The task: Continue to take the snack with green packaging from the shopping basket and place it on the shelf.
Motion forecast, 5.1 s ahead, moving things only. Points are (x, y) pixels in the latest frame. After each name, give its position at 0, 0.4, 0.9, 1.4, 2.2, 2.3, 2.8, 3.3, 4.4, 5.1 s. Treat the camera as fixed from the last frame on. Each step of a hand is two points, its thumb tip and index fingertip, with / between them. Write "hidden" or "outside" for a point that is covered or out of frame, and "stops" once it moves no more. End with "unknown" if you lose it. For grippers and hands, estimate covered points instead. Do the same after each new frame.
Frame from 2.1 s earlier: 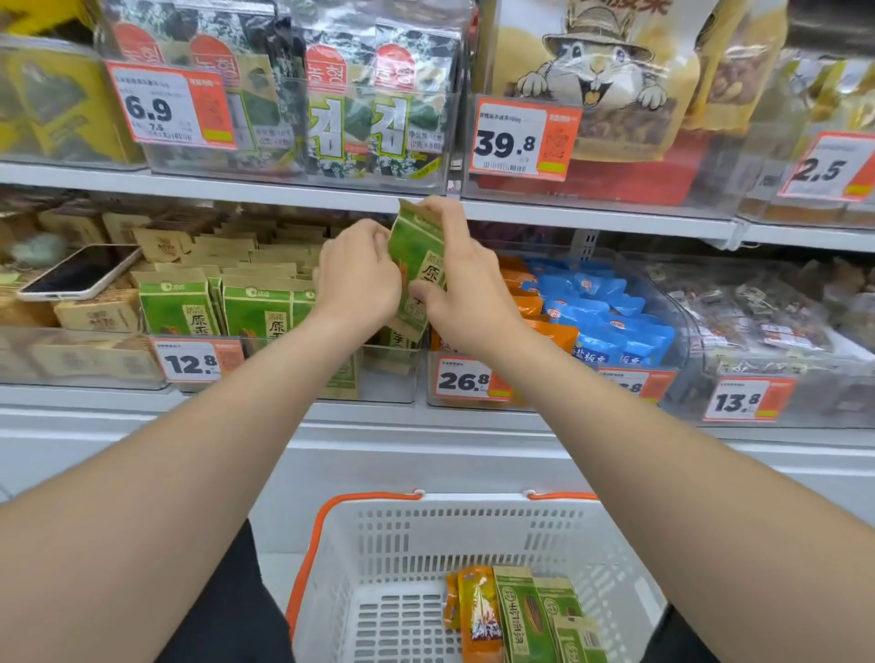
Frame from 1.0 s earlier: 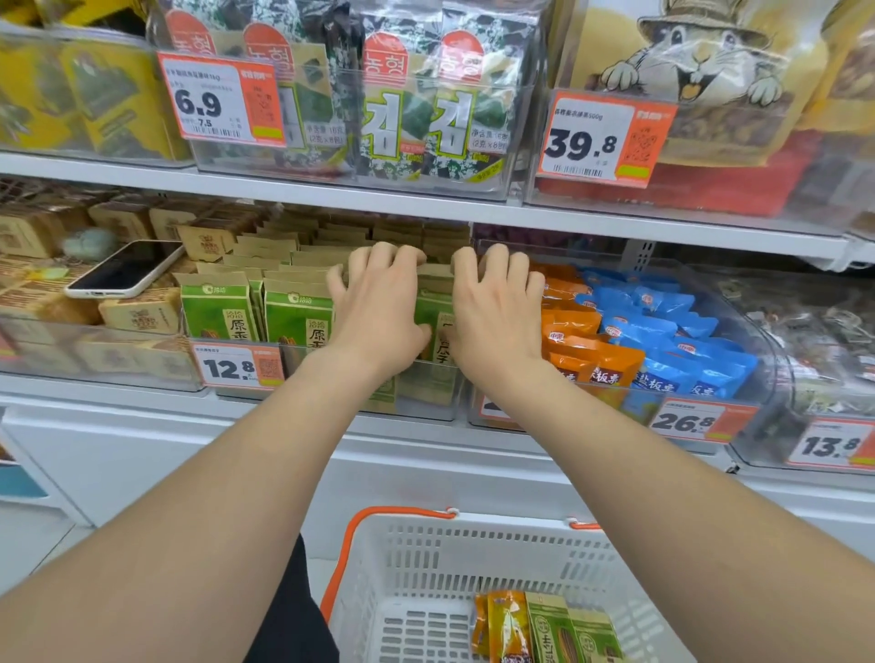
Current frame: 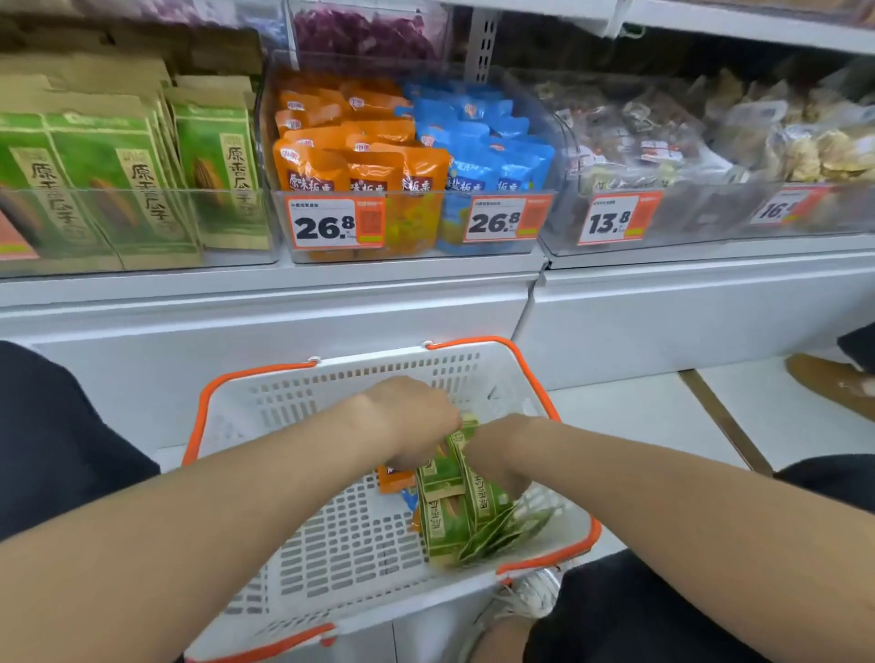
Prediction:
green sunflower seed packet: (485, 492) (485, 488) (472, 501) (398, 374) (306, 345) (301, 310) (224, 194) (202, 71) (214, 173) (222, 184)
left hand: (425, 425)/(432, 430) (427, 442)/(428, 452) (392, 439)/(406, 450) (381, 367)/(370, 379) (329, 242)/(301, 270) (296, 202)/(290, 225) (133, 92)/(185, 138) (155, 190)/(135, 142) (215, 246)/(204, 224) (368, 453)/(363, 463)
right hand: (513, 484)/(495, 475) (544, 526)/(532, 516) (477, 455)/(457, 458) (451, 363)/(437, 341) (278, 360)/(296, 293) (262, 315)/(299, 260) (188, 170)/(216, 116) (232, 62)/(226, 13) (241, 151)/(233, 137) (464, 490)/(455, 473)

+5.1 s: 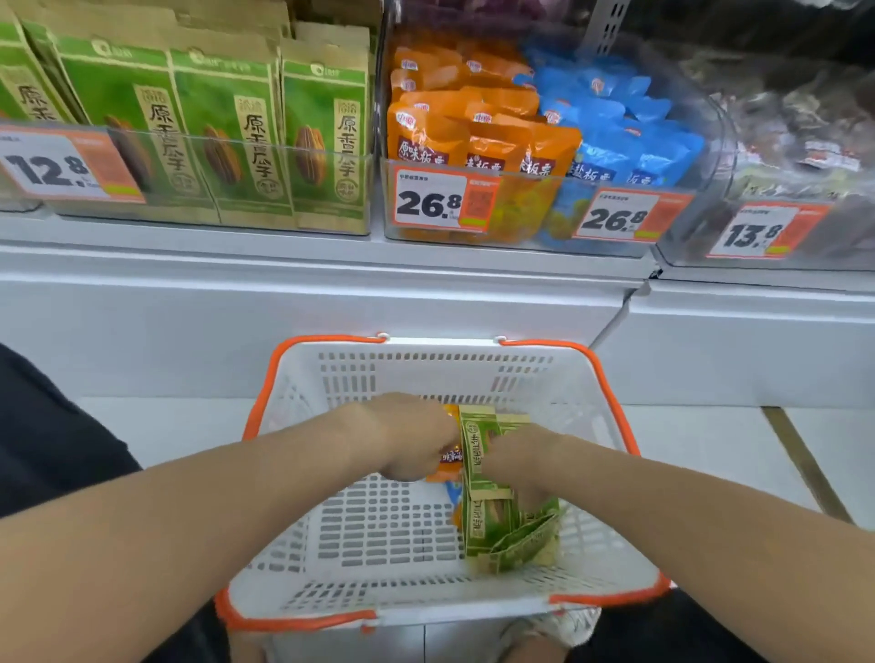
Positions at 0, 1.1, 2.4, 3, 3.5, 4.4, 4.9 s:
green sunflower seed packet: (525, 536) (424, 398) (290, 114) (258, 62) (287, 17) (311, 112) (318, 140)
left hand: (433, 449)/(426, 457) (448, 435)/(408, 376) (204, 14)/(265, 73) outside/(225, 34) (227, 115)/(239, 72) (261, 137)/(264, 90) (339, 234)/(352, 227)
right hand: (522, 502)/(515, 482) (448, 354)/(456, 371) (291, 52)/(306, 25) outside outside (339, 119)/(345, 78) (387, 197)/(386, 198)

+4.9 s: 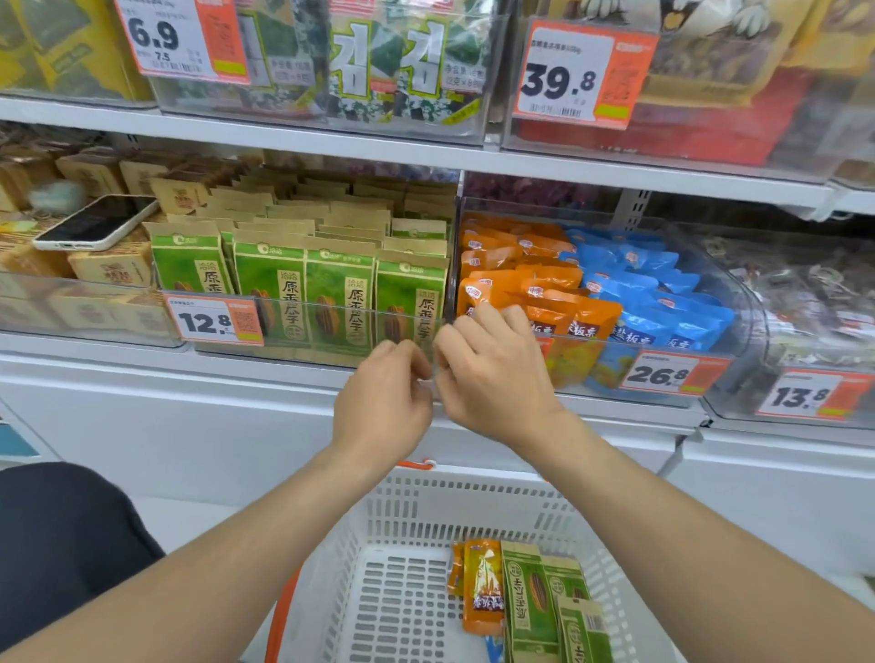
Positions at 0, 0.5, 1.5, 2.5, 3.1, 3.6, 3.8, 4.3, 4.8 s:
green sunflower seed packet: (585, 633) (585, 633) (519, 598) (430, 440) (407, 257) (404, 283) (405, 275) (398, 298) (409, 299)
left hand: (414, 379)/(426, 374) (468, 553)/(495, 557) (439, 586)/(498, 545) (427, 339)/(401, 398) (354, 327)/(364, 278) (366, 327)/(365, 271) (365, 334)/(378, 275) (365, 341)/(372, 280) (392, 329)/(385, 316)
right hand: (458, 356)/(458, 357) (551, 602)/(540, 589) (520, 573)/(503, 561) (455, 399)/(451, 401) (446, 251)/(445, 232) (435, 275)/(446, 261) (413, 272)/(409, 206) (416, 282)/(395, 248) (433, 297)/(430, 256)

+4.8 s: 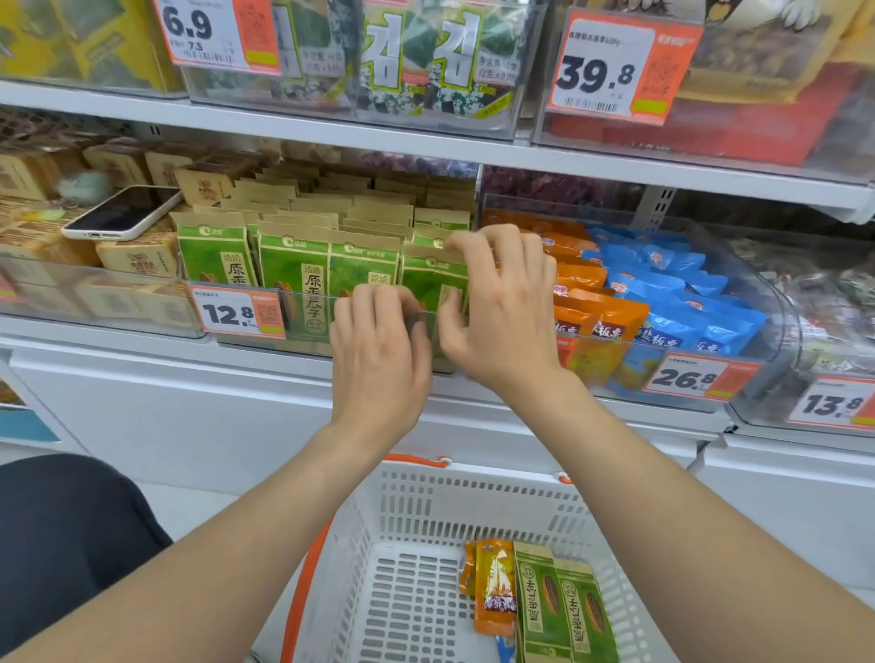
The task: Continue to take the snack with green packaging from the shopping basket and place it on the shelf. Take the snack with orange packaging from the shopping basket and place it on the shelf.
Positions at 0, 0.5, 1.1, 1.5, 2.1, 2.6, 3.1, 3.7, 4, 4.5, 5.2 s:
orange snack pouch: (494, 586) (494, 586) (494, 586) (480, 572) (557, 401) (645, 220) (602, 234) (577, 275) (576, 281) (601, 285) (601, 285)
left hand: (415, 324)/(408, 311) (479, 490)/(484, 483) (461, 525)/(464, 528) (446, 507)/(459, 514) (534, 359)/(506, 387) (535, 330)/(546, 261) (547, 316)/(545, 278) (547, 315)/(529, 293) (547, 309)/(525, 307) (562, 318)/(569, 273) (600, 341)/(599, 291)
right hand: (458, 292)/(455, 251) (522, 524)/(516, 526) (512, 644)/(459, 620) (495, 571)/(478, 553) (573, 376)/(570, 365) (688, 202)/(672, 186) (639, 220)/(622, 205) (618, 268)/(603, 259) (622, 273)/(601, 265) (690, 272)/(650, 249) (695, 299)/(666, 284)

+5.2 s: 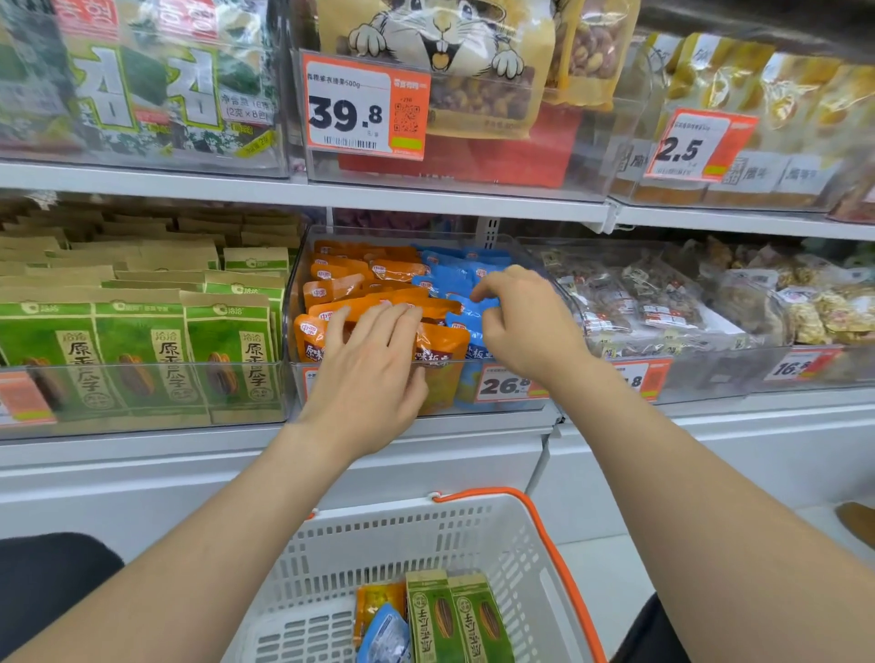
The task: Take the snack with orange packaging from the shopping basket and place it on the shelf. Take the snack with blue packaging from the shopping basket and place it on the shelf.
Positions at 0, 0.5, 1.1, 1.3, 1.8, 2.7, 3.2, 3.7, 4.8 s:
blue snack pouch: (386, 638) (386, 638) (386, 638) (386, 638) (403, 641) (407, 588) (420, 527) (450, 446) (556, 316)
left hand: (417, 365)/(413, 315) (415, 453)/(409, 456) outside/(363, 655) outside/(371, 636) (389, 646)/(384, 626) (375, 559)/(393, 562) (409, 514)/(405, 511) (425, 432)/(420, 433) (496, 350)/(486, 323)
right hand: (497, 312)/(476, 300) (456, 415)/(466, 423) (453, 626)/(440, 624) (454, 620)/(453, 624) (456, 614)/(450, 613) (421, 598)/(423, 564) (424, 511)/(433, 502) (434, 456)/(462, 421) (567, 323)/(553, 293)

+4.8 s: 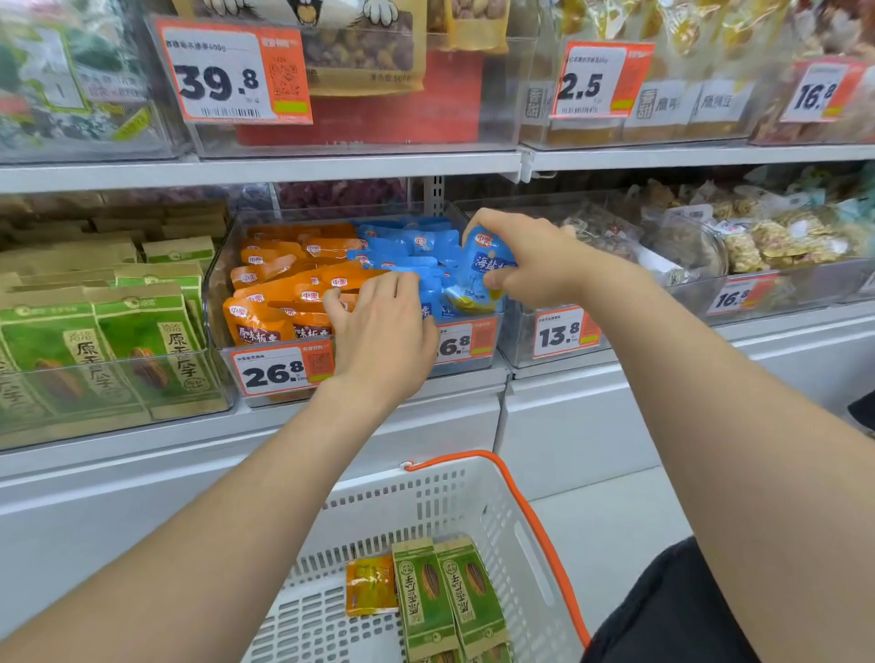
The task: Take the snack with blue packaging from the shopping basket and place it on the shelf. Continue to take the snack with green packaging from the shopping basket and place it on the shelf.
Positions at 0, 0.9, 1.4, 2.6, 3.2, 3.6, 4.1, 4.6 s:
blue snack pouch: (477, 269) (466, 274) (468, 288) (465, 306) stops
green sunflower seed packet: (422, 596) (422, 596) (422, 596) (422, 596) (422, 596) (429, 582) (389, 578) (279, 458)
left hand: (426, 311)/(414, 286) (436, 289)/(437, 260) (432, 286)/(434, 262) (425, 489)/(429, 497) (417, 648)/(426, 609) (416, 616)/(423, 595) (363, 528)/(347, 525) (241, 360)/(212, 376)
right hand: (492, 277)/(474, 248) (475, 281)/(459, 262) (482, 278)/(460, 253) (470, 513)/(469, 513) (469, 569)/(463, 566) (464, 552)/(456, 549) (402, 545)/(400, 533) (234, 399)/(247, 401)

